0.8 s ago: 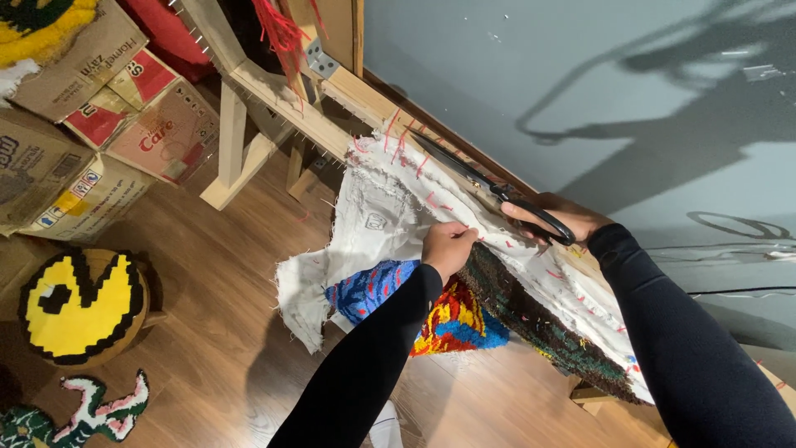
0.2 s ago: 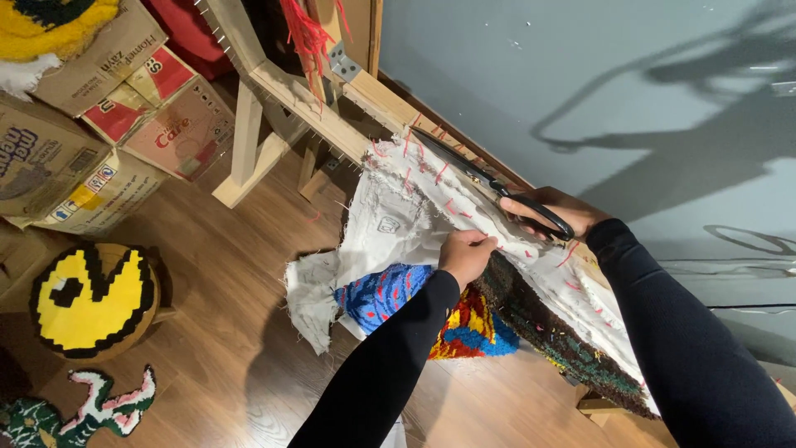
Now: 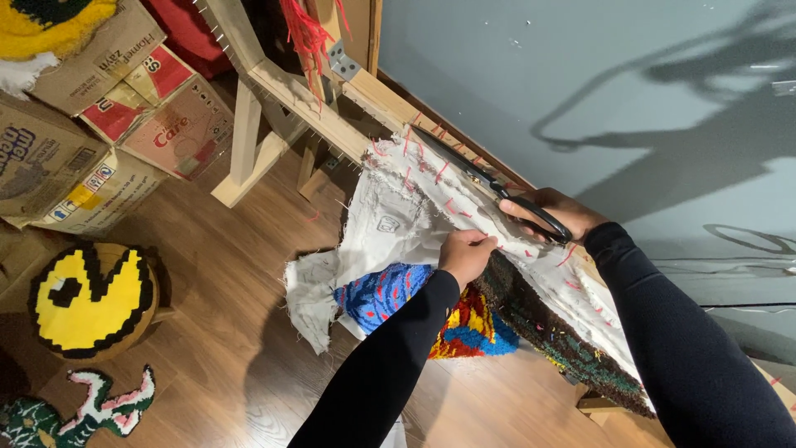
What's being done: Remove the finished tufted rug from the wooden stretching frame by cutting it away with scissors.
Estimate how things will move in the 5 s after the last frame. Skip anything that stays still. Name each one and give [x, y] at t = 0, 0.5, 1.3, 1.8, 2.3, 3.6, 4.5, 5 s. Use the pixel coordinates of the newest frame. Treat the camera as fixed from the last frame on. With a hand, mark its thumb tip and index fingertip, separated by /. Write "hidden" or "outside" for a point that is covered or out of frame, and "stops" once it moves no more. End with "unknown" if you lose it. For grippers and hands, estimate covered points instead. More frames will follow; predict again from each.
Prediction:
large black scissors: [495, 187] [510, 175] [701, 372] outside outside [757, 441] [769, 428] outside
colorful tufted rug on white backing cloth: [463, 276] [467, 282] [507, 298] [539, 300] [542, 307] [568, 322] [611, 347] [595, 336]
left hand: [495, 239]/[493, 245] [492, 239]/[490, 246] [540, 249]/[522, 261] [650, 350]/[663, 339] [630, 333]/[637, 333] [692, 393]/[686, 375] [732, 432]/[749, 422] [758, 390]/[748, 367]
right hand: [503, 204]/[504, 200] [530, 220]/[543, 235] [676, 414]/[689, 413] outside [782, 445]/outside outside [775, 446]/[784, 446] outside

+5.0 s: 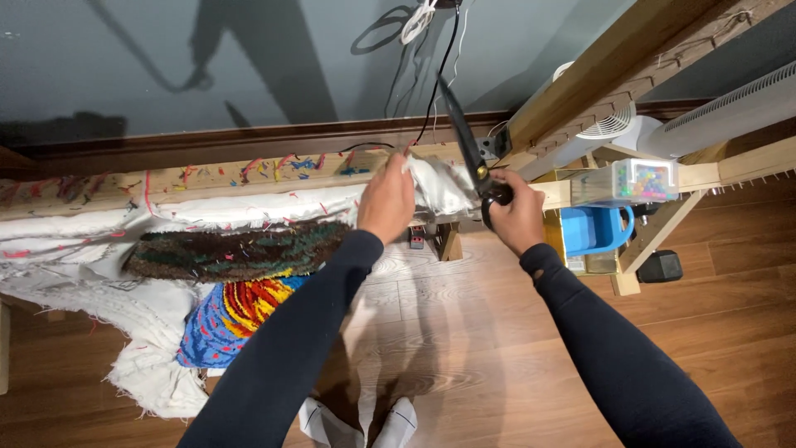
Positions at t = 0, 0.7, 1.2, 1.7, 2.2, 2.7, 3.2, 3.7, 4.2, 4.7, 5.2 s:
large black scissors: [475, 162] [458, 110] [472, 126] [480, 151] [502, 159] [492, 168] [446, 201] [319, 232] [181, 296] [117, 326] [120, 357]
colorful tufted rug on white backing cloth: [230, 261] [231, 256] [227, 250] [230, 254] [232, 255] [229, 267] [225, 271] [229, 285] stops
left hand: [406, 175]/[400, 161] [430, 187]/[418, 147] [425, 164]/[416, 158] [434, 172]/[424, 166] [436, 204]/[437, 183] [418, 221]/[435, 192] [377, 232]/[377, 203] [247, 238]/[250, 221] [41, 288]/[72, 276] outside outside
right hand: [488, 198]/[491, 179] [458, 157]/[465, 149] [470, 174]/[474, 157] [478, 191]/[486, 167] [474, 192]/[477, 187] [485, 208]/[488, 204] [466, 231]/[474, 226] [366, 251]/[366, 239] [236, 304]/[237, 282] [183, 345]/[184, 313] [196, 381]/[205, 346]

